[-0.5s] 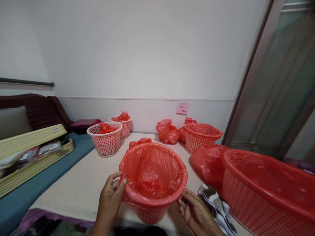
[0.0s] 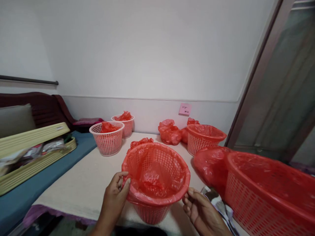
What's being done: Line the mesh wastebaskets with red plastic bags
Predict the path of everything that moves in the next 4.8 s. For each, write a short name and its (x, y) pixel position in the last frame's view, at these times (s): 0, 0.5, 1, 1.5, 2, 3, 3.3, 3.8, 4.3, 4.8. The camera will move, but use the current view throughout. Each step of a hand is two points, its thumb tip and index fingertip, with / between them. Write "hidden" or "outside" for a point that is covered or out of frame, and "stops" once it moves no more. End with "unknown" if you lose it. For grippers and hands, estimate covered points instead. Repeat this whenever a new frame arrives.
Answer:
red plastic bag: (156, 174) (157, 173) (158, 173) (159, 170) (151, 168) (151, 168) (150, 169) (151, 169) (152, 174) (150, 180)
left hand: (130, 178)/(128, 174) (143, 182)/(143, 178) (145, 191)/(145, 181) (143, 189)/(139, 164) (149, 197)/(152, 183) (147, 181)/(142, 178) (144, 180)/(140, 178) (151, 185)/(146, 188) (165, 217)/(165, 226) (126, 144)/(131, 149)
right hand: (186, 190)/(189, 192) (184, 193)/(186, 194) (194, 182)/(196, 183) (186, 167)/(186, 168) (155, 206)/(155, 208) (157, 198)/(149, 193) (157, 191)/(156, 202) (159, 198)/(157, 207) (159, 204)/(153, 200) (167, 210)/(162, 215)

